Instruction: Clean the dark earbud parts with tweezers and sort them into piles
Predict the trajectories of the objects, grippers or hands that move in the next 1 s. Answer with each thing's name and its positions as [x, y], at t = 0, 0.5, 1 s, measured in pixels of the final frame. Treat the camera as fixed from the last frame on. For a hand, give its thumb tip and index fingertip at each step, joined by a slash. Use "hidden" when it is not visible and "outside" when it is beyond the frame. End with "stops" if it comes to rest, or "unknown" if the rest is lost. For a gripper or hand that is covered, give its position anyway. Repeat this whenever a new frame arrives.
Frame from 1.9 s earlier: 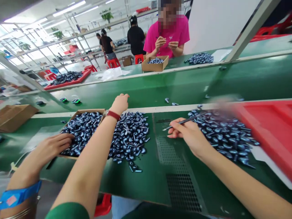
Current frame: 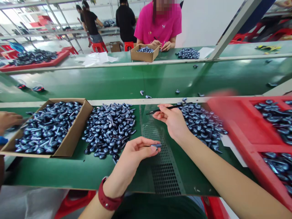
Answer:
black tweezers: [165, 109] [170, 112] [206, 161]
dark blue earbud shell: [156, 146] [153, 155] [143, 168]
left hand: [158, 148]/[157, 145] [159, 157]/[157, 155] [151, 166]/[150, 161]
right hand: [159, 105]/[158, 107] [158, 110]/[159, 111] [183, 159]/[179, 161]

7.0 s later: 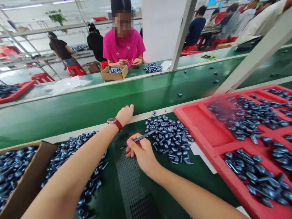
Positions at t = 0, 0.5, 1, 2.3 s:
black tweezers: [139, 138] [135, 135] [131, 133] [132, 127]
dark blue earbud shell: [141, 117] [165, 115] [122, 192] [117, 197]
left hand: [137, 113]/[136, 109] [170, 116]/[171, 114] [130, 188]/[135, 183] [130, 190]/[134, 188]
right hand: [126, 139]/[127, 143] [135, 133]/[132, 136] [124, 130]/[123, 131] [121, 127]/[121, 127]

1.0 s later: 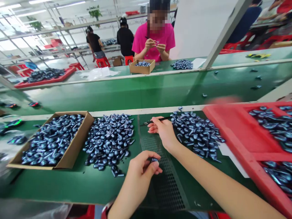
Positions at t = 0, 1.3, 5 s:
dark blue earbud shell: [154, 161] [148, 164] [141, 183]
left hand: [157, 163]/[161, 160] [155, 165]/[158, 164] [145, 188]/[139, 184]

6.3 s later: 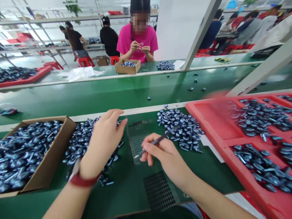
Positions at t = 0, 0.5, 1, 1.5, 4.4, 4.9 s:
black tweezers: [153, 144] [152, 131] [147, 121] [147, 116] hidden outside
dark blue earbud shell: [149, 99] [145, 124] [141, 157] [141, 164] [138, 194] [139, 194]
left hand: [124, 119]/[123, 112] [156, 97]/[153, 94] [140, 160]/[142, 156] [139, 168]/[145, 163] [139, 199]/[135, 192] [139, 200]/[135, 195]
right hand: [143, 142]/[144, 149] [146, 125]/[144, 130] [143, 117]/[141, 121] [138, 115]/[137, 116] unknown

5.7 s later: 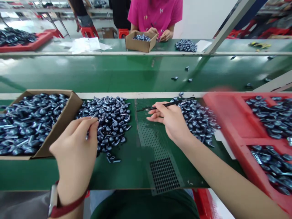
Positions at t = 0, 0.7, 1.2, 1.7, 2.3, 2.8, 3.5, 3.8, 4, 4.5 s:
black tweezers: [162, 106] [158, 103] [161, 101] [248, 136] [229, 132] [276, 134] [199, 152] [192, 150] [189, 148] [185, 138]
dark blue earbud shell: [175, 78] [175, 78] [175, 78] hidden hidden hidden [161, 138] [151, 131] [147, 135] [145, 127]
left hand: [98, 124]/[98, 120] [157, 153]/[151, 129] [154, 153]/[151, 131] [169, 81]/[166, 77] [169, 84]/[167, 80] [180, 86]/[179, 90] [157, 138]/[154, 134] [152, 134]/[152, 138] [151, 133]/[149, 133] [143, 127]/[152, 130]
right hand: [156, 103]/[154, 107] [150, 99]/[148, 101] [155, 96]/[153, 99] [226, 126]/[212, 128] [212, 124]/[200, 126] [245, 125]/[234, 125] [187, 152]/[180, 149] [184, 150]/[176, 147] [179, 147]/[173, 143] [173, 135]/[167, 132]

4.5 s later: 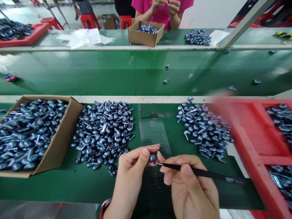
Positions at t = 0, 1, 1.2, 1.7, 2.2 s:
black tweezers: [201, 173] [195, 160] [197, 163] [214, 165] [222, 166]
dark blue earbud shell: [153, 158] [155, 153] [156, 152] [157, 158] [160, 166]
left hand: [148, 146]/[159, 148] [154, 150]/[161, 148] [155, 151]/[162, 145] [158, 156]/[162, 149] [160, 165]/[164, 156]
right hand: [184, 163]/[178, 161] [184, 152]/[179, 155] [185, 156]/[181, 157] [194, 158]/[188, 158] [193, 159]/[189, 160]

